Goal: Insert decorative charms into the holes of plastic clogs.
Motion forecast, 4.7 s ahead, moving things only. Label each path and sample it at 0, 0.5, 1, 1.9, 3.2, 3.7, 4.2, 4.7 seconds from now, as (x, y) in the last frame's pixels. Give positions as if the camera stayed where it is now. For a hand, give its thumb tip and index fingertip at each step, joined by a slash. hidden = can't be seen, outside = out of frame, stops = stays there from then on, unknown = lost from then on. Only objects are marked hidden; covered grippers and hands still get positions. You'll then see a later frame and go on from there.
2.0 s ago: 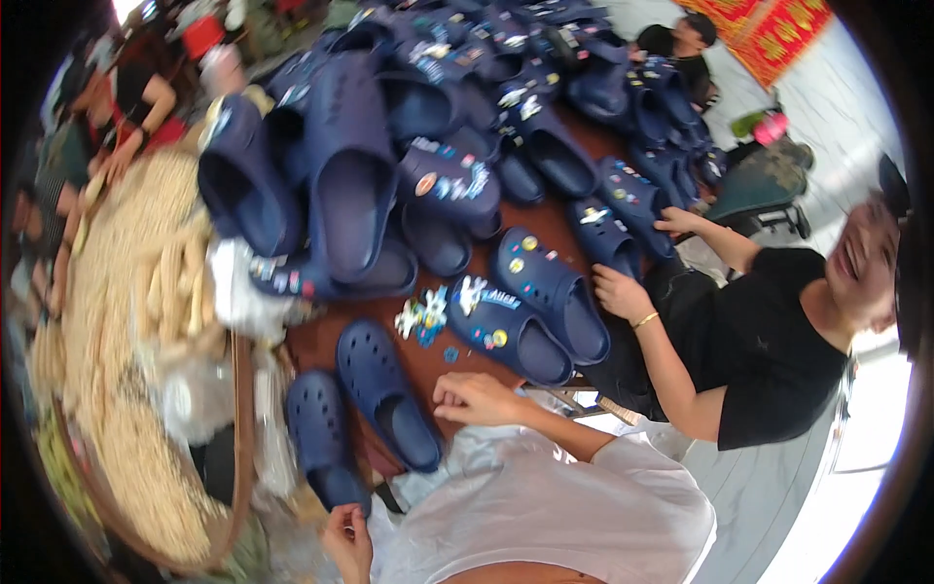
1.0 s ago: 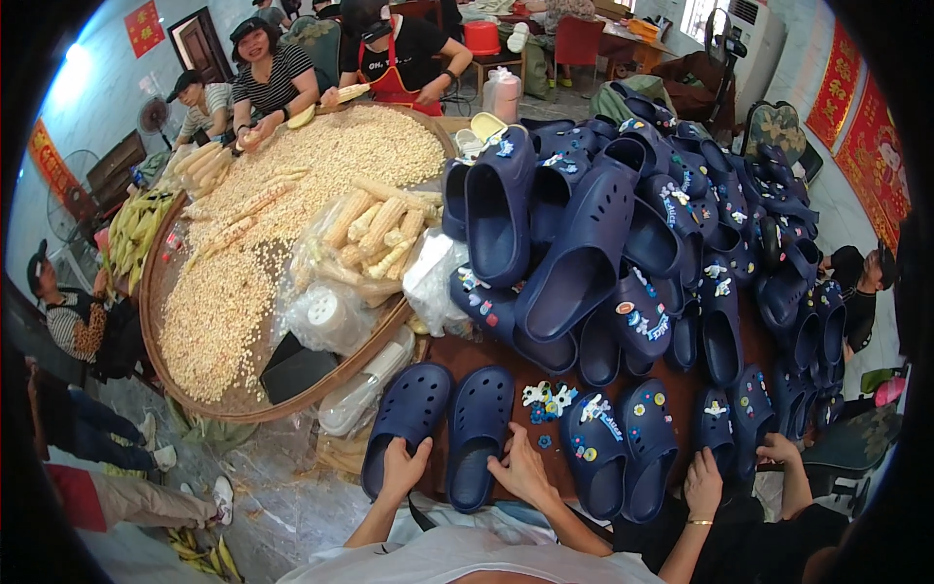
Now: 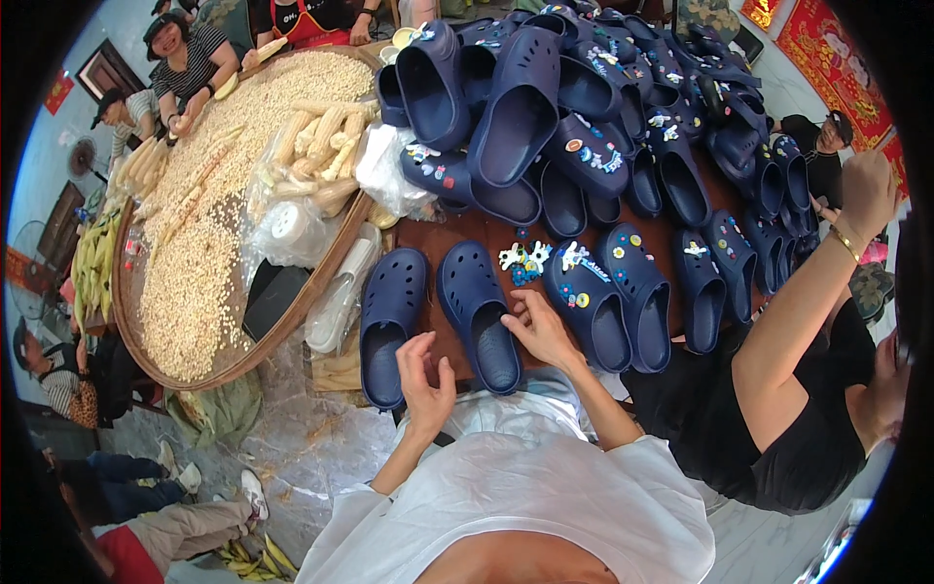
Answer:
navy plastic clog: (391, 321) (391, 321) (391, 321) (391, 321) (391, 321) (394, 305) (399, 297) (389, 304)
navy plastic clog: (479, 314) (476, 306) (476, 306) (476, 306) (476, 306) (464, 298) (462, 306) (450, 307)
plain navy plastic clog: (517, 107) (517, 107) (521, 113) (562, 256) (627, 251) stops
left hand: (444, 361)/(430, 333) (476, 325)/(460, 288) (464, 317)/(455, 285) (457, 310)/(450, 280) (459, 300)/(451, 269) (386, 327)/(375, 295) (381, 321)/(383, 293) (439, 325)/(448, 297)
right hand: (509, 317)/(518, 293) (527, 162)/(542, 160) (521, 160)/(525, 170) (589, 315)/(586, 306) (660, 268)/(667, 252) (485, 293)/(480, 258) (483, 313)/(481, 279) (506, 240)/(525, 220)

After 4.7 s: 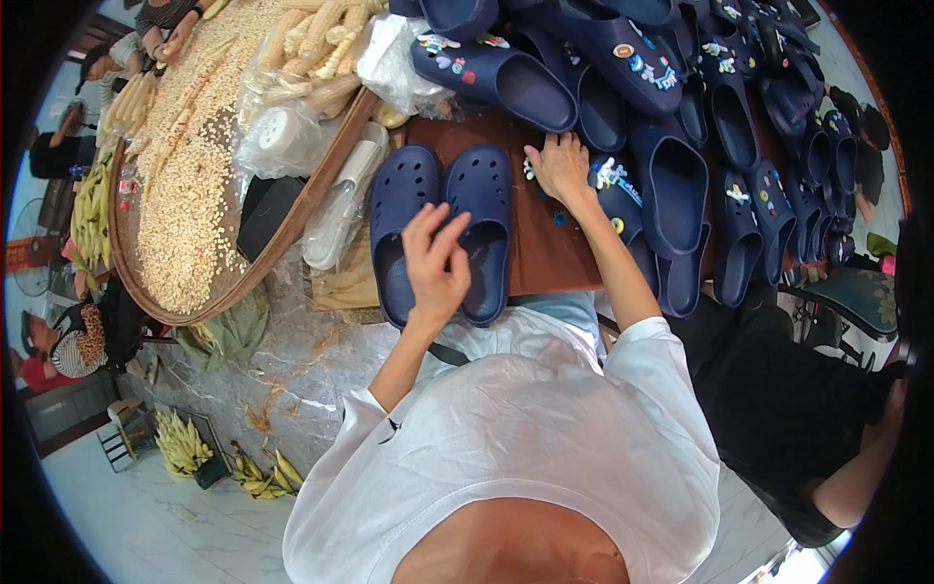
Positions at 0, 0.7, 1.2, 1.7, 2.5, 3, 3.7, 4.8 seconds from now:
navy clog with colorful charms: (495, 79) (495, 79) (482, 76) (441, 117) (399, 99) (406, 89) (404, 87) (395, 103)
navy clog with white and blue charms: (460, 15) (460, 15) (460, 15) (460, 15) outside (507, 111) (511, 99) (491, 104)
left hand: (449, 244)/(461, 214) (476, 205)/(474, 174) (504, 233)/(499, 196) (453, 144)/(423, 122) (377, 131)/(374, 120) (381, 123)/(371, 105) (366, 114)/(362, 99) (417, 241)/(419, 208)
right hand: (530, 149)/(553, 129) (553, 127)/(567, 103) (516, 133)/(552, 77) (459, 198)/(495, 147) (501, 54)/(505, 57) (542, 190)/(533, 179) (487, 170)/(490, 165) (490, 173)/(514, 152)

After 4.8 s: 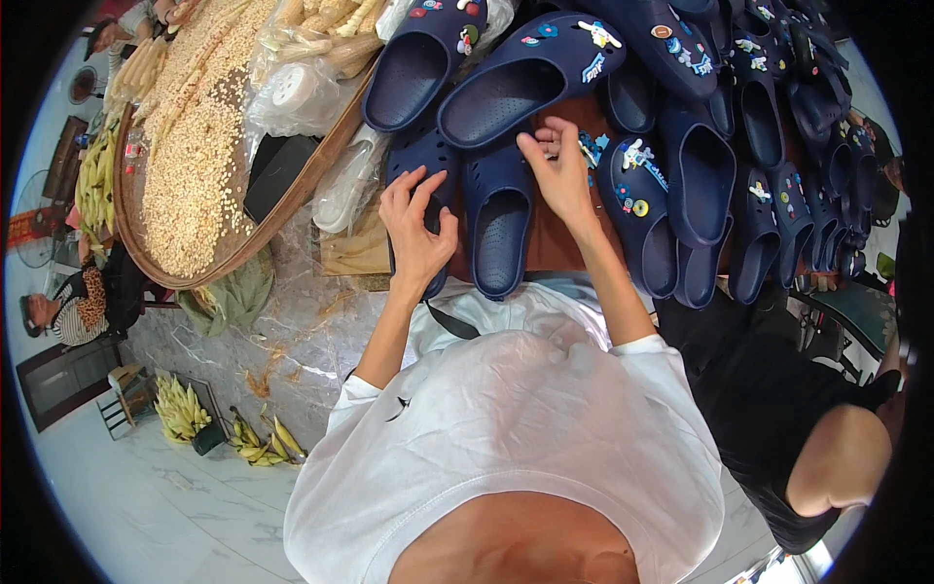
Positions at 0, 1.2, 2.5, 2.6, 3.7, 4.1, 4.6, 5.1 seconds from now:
navy plastic clog: (420, 182) (428, 206) (399, 247) (397, 247) (403, 244) (408, 239) (418, 224) (416, 226)
white cartoon dog charm: hidden (549, 152) (454, 179) (453, 178) (444, 176) (434, 179) (426, 169) (427, 169)
left hand: (438, 207)/(443, 173) (443, 248)/(439, 230) (450, 245)/(438, 223) (450, 245)/(437, 222) (443, 251)/(434, 228) (426, 255)/(418, 219) (411, 236)/(413, 207) (413, 231)/(418, 206)
right hand: (519, 143)/(545, 124) (561, 156)/(555, 138) (457, 175)/(453, 167) (457, 174)/(453, 166) (455, 172)/(452, 156) (448, 177)/(443, 161) (590, 191)/(584, 181) (583, 200)/(590, 187)

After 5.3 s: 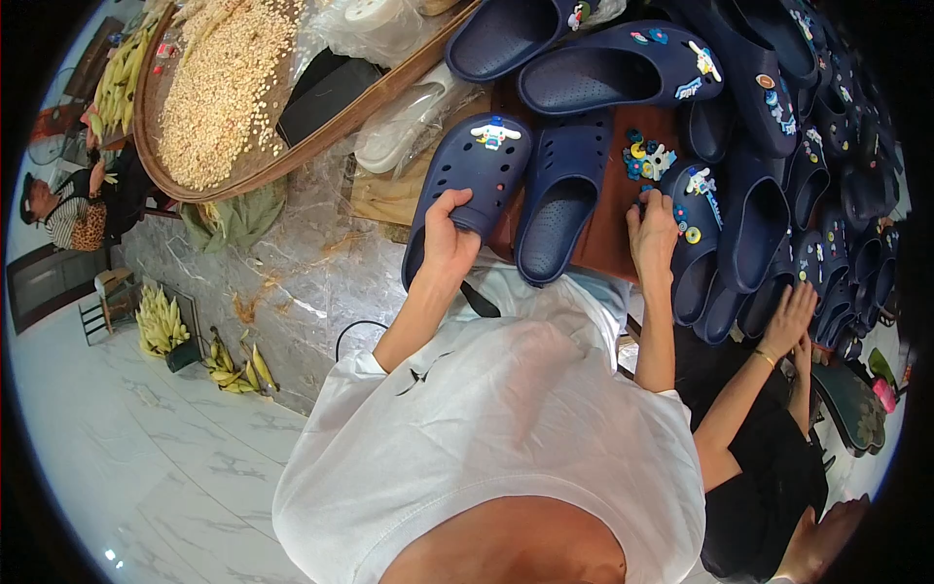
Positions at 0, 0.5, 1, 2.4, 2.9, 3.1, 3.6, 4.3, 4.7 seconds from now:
navy plastic clog: (466, 190) (454, 199) (440, 203) (469, 178) (470, 177) (467, 178) (470, 179) (455, 196) (455, 200)
white cartoon dog charm: (495, 133) (508, 140) hidden (489, 127) (491, 125) (490, 126) (494, 124) (514, 138) (520, 149)
blue flower charm: (644, 196) (531, 162) (491, 154) (461, 142) (465, 139) (464, 140) (467, 139) (480, 152) (486, 160)
small pink lollipop charm: hidden hidden hidden hidden hidden hidden (579, 148) (526, 163) (527, 172)
left hand: (466, 192)/(472, 172) (485, 200)/(481, 183) (497, 209)/(479, 179) (458, 188)/(463, 166) (467, 182)/(473, 164) (467, 182)/(476, 163) (469, 202)/(480, 166) (487, 239)/(494, 222) (482, 253)/(490, 221)
right hand: (639, 207)/(645, 198) (544, 160)/(540, 150) (501, 151)/(503, 143) (638, 169)/(638, 157) (620, 164)/(638, 155) (624, 161)/(638, 151) (585, 152)/(586, 144) (532, 162)/(548, 147) (530, 172)/(544, 125)

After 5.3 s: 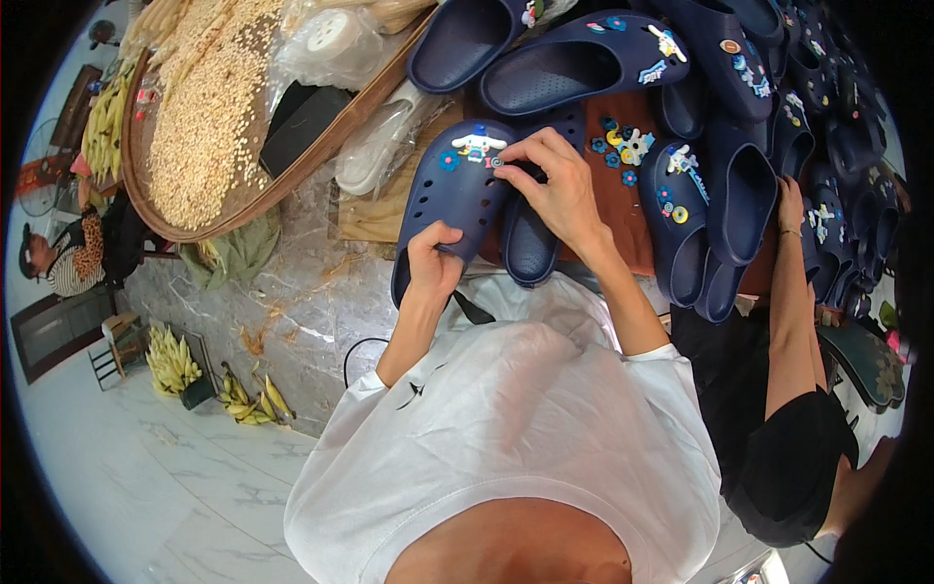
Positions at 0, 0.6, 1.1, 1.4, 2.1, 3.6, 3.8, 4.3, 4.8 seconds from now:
white cartoon dog charm: (477, 143) (473, 146) (459, 131) (463, 131) (462, 131) (484, 137) (472, 140) (456, 136) (461, 133)
small pink lollipop charm: (493, 164) (487, 167) (475, 143) (479, 143) (479, 144) (500, 156) (491, 157) (472, 146) (479, 143)
blue flower charm: hidden hidden hidden hidden (602, 142) (496, 178) (487, 178) (473, 165) (480, 162)
left hand: (453, 232)/(456, 195) (449, 235)/(452, 201) (437, 199)/(446, 170) (437, 182)/(449, 170) (443, 185)/(452, 164) (471, 227)/(474, 214) (458, 220)/(463, 193) (440, 199)/(449, 175) (436, 187)/(452, 174)
right hand: (501, 174)/(511, 160) (495, 175)/(491, 161) (621, 159)/(615, 146) (609, 147)/(612, 135) (612, 143)/(607, 134) (502, 173)/(505, 167) (498, 189)/(494, 167) (614, 175)/(612, 164) (606, 144)/(619, 126)

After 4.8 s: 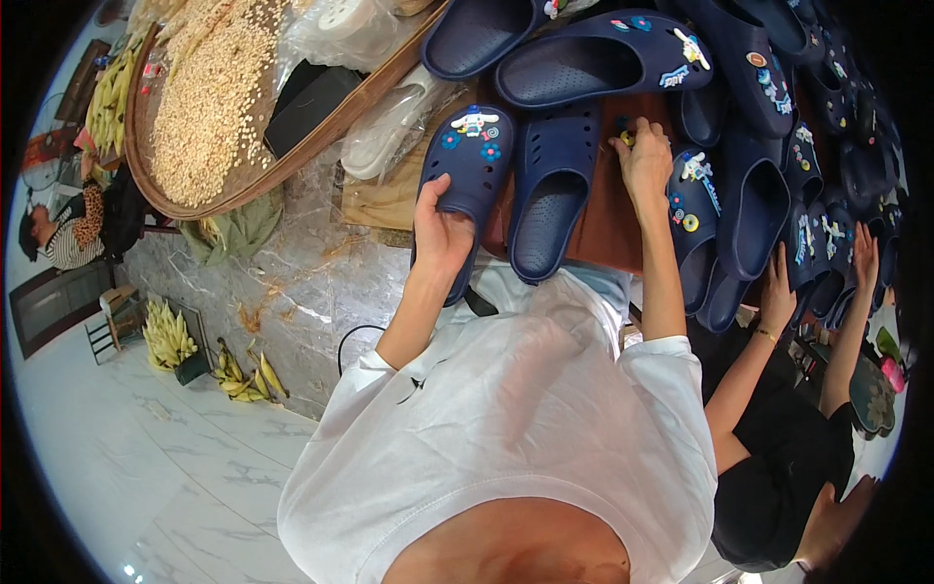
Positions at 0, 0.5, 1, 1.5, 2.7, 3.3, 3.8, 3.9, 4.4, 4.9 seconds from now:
small pink lollipop charm: (490, 133) (491, 132) (494, 141) (507, 153) (501, 154) (500, 148) (490, 142) (486, 137) stops
blue flower charm: (490, 152) (490, 151) (493, 163) (501, 174) (498, 174) (498, 170) (491, 164) (487, 157) stops
round yellow charm: (626, 137) (626, 136) (500, 191) (500, 200) (500, 197) (498, 193) (494, 186) (490, 179) stops
left hand: (444, 176)/(461, 162) (470, 191)/(472, 176) (473, 213)/(473, 194) (484, 212)/(466, 191) (485, 216)/(469, 190) (485, 211)/(474, 187) (472, 201)/(473, 184) (472, 196)/(474, 181) (471, 197)/(476, 190) (454, 194)/(463, 179)
right hand: (620, 142)/(634, 126) (630, 139)/(629, 132) (509, 191)/(503, 180) (506, 202)/(510, 195) (499, 203)/(507, 190) (496, 197)/(506, 190) (499, 196)/(506, 180) (510, 200)/(512, 183) (639, 164)/(638, 144) (634, 128)/(640, 119)

